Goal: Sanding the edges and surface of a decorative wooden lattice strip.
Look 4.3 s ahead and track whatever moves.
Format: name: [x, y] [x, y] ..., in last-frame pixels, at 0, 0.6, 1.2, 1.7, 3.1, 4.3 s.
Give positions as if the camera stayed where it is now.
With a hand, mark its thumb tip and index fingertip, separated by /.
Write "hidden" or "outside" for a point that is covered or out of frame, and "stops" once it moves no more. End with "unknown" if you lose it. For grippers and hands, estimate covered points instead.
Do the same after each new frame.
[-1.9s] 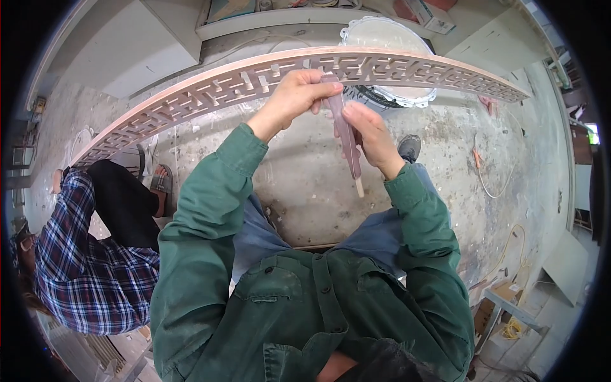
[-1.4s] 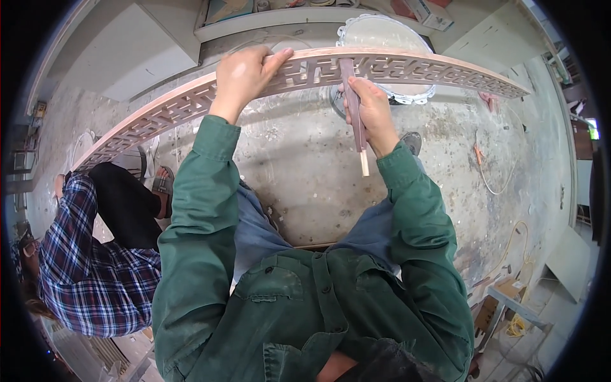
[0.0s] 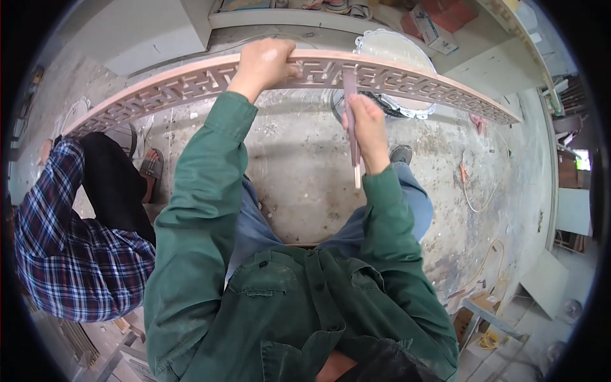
sandpaper-wrapped sanding stick: [352, 126] [315, 124] [326, 117] [324, 112] [330, 112] [344, 86]
left hand: [298, 72]/[285, 58] [296, 72]/[286, 59] [294, 70]/[287, 58] [288, 67]/[286, 58] [289, 66]/[287, 56] [290, 62]/[289, 55]
right hand: [353, 92]/[342, 103] [322, 90]/[312, 100] [321, 80]/[315, 94] [320, 76]/[313, 88] [324, 76]/[316, 89] [338, 89]/[346, 95]

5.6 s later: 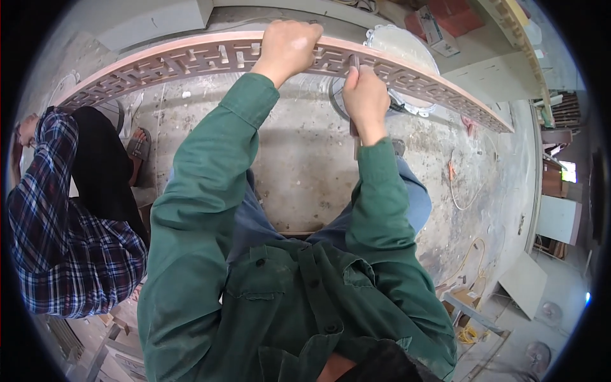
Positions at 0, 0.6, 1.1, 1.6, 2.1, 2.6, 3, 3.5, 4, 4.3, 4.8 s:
long wooden lattice strip: [315, 56] [317, 57] [319, 59] [319, 59] [318, 57] [327, 58] [329, 55] [325, 56] [319, 54] stops
sandpaper-wrapped sanding stick: [354, 95] [343, 100] [343, 107] [352, 105] [349, 80] [346, 94] [349, 107] [345, 112] [330, 115] [331, 111] [343, 119]
left hand: [309, 51]/[307, 41] [312, 50]/[311, 44] [310, 50]/[310, 44] [309, 48]/[310, 44] [310, 48]/[311, 42] [318, 56]/[317, 45] [314, 50]/[313, 40] [319, 59]/[311, 43] [318, 61]/[299, 43] stops
right hand: [348, 69]/[352, 77] [343, 72]/[346, 82] [343, 72]/[340, 80] [349, 72]/[350, 80] [346, 76]/[350, 84] [344, 81]/[345, 87] [344, 93]/[339, 104] [339, 86]/[328, 95] [324, 78]/[315, 87] [333, 71]/[322, 79] [339, 84]/[327, 97]

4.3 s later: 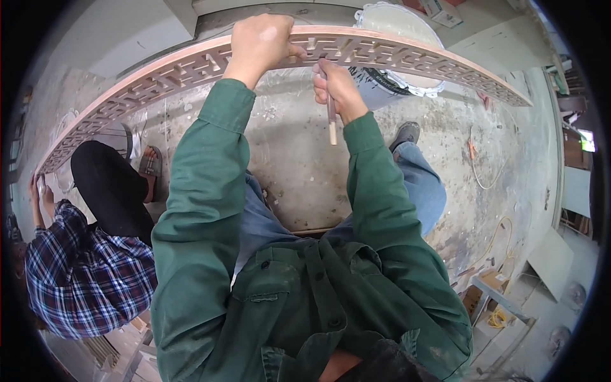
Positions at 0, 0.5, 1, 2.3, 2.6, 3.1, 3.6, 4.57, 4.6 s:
long wooden lattice strip: [304, 46] [301, 46] [302, 47] [290, 50] [288, 49] [279, 52] [235, 44] [291, 40] [293, 42]
sandpaper-wrapped sanding stick: [330, 103] [340, 112] [357, 98] [323, 71] [318, 75] [343, 87] [367, 33] [372, 46] [372, 46]
left hand: [303, 54]/[282, 38] [300, 52]/[285, 36] [288, 42]/[289, 33] [271, 52]/[268, 40] [275, 49]/[267, 37] [273, 52]/[267, 42] [385, 111]/[391, 70] [286, 46]/[274, 21] [286, 47]/[275, 21]
right hand: [325, 61]/[316, 71] [330, 75]/[320, 91] [342, 56]/[330, 69] [315, 67]/[323, 75] [312, 67]/[318, 75] [330, 60]/[335, 67] [369, 32]/[371, 37] [369, 22]/[357, 27] [370, 23]/[357, 27]

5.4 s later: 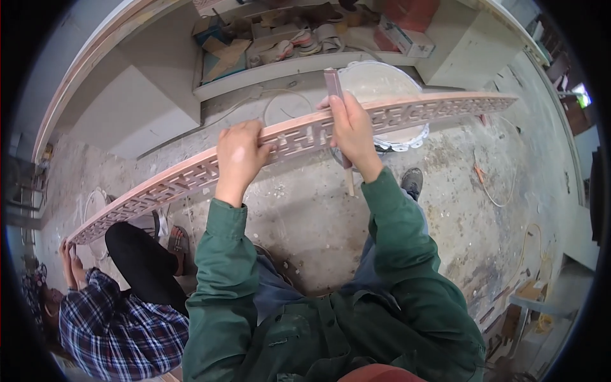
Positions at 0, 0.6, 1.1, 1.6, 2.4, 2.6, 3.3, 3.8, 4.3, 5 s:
long wooden lattice strip: [284, 140] [212, 181] stops
sandpaper-wrapped sanding stick: [340, 126] [281, 138] [276, 126] [266, 121] [271, 121] [272, 125] [279, 125] [283, 125] [286, 133] [282, 126]
left hand: [272, 147]/[258, 138] [255, 117]/[257, 113] [228, 106]/[231, 98] [248, 119]/[241, 94] [252, 112]/[237, 100] [255, 111]/[245, 99] [253, 111]/[252, 109] [255, 111]/[256, 110] [260, 120]/[257, 118] [252, 112]/[252, 111]
right hand: [332, 102]/[324, 109] [299, 153]/[292, 157] [324, 160]/[320, 139] [318, 156]/[314, 139] [319, 148]/[316, 131] [323, 148]/[320, 133] [333, 136]/[323, 123] [340, 132]/[330, 127] [331, 142]/[325, 138] [320, 129]/[309, 116]

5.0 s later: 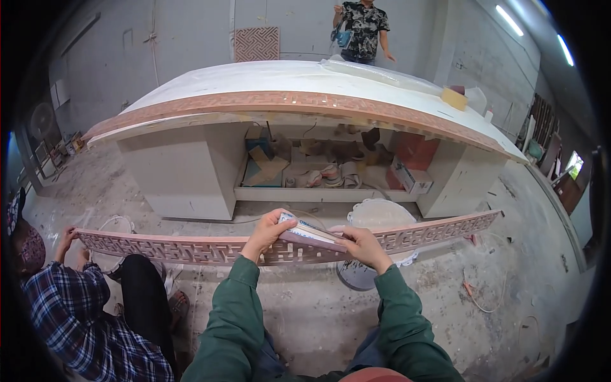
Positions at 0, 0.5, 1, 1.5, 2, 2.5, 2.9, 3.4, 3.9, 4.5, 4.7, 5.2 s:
sandpaper-wrapped sanding stick: [313, 236] [313, 240] [312, 240] [310, 245] [302, 230] [295, 225] stops
left hand: [295, 221]/[295, 221] [297, 226]/[298, 223] [298, 227]/[298, 224] [299, 232]/[297, 227] [285, 210]/[289, 204] [305, 224]/[301, 221] [303, 221]/[300, 217] [305, 225]/[302, 220] [301, 218]/[299, 214] [301, 217]/[299, 215] [302, 215]/[300, 215] [299, 223]/[298, 219]
right hand: [339, 243]/[332, 233] [333, 245]/[326, 235] [326, 250]/[319, 235] [327, 248]/[319, 238] [321, 237]/[319, 230] [311, 233]/[311, 226] [312, 232]/[313, 224] [310, 233]/[312, 231] [309, 234]/[314, 233] [306, 236]/[312, 235] [309, 234]/[315, 231] [305, 236]/[310, 235]

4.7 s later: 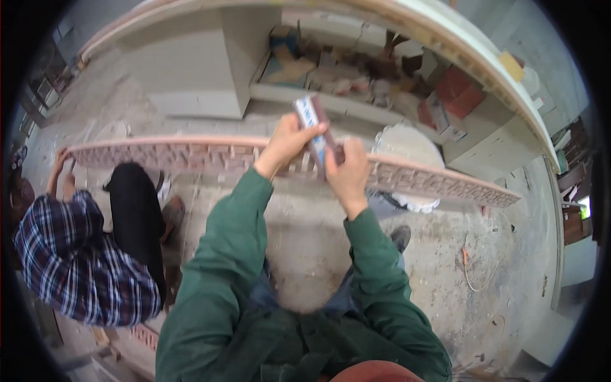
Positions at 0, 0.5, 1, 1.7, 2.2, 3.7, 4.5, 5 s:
long wooden lattice strip: [303, 163] [303, 163] [303, 163] [303, 163] [303, 163] [308, 174] [314, 175] [306, 172]
sandpaper-wrapped sanding stick: [317, 135] [314, 137] [310, 143] [315, 141] [319, 140] [349, 195] [346, 197] [348, 188]
left hand: [325, 128]/[321, 127] [320, 137]/[319, 132] [316, 136]/[313, 130] [319, 135]/[316, 129] [316, 130]/[320, 126] [303, 165]/[291, 157] [313, 171]/[305, 157] [315, 170]/[304, 156]
right hand: [330, 151]/[338, 149] [324, 153]/[330, 153] [320, 156]/[329, 152] [321, 155]/[328, 151] [324, 151]/[328, 148] [352, 214]/[353, 189] [341, 219]/[348, 192] [345, 206]/[349, 179]

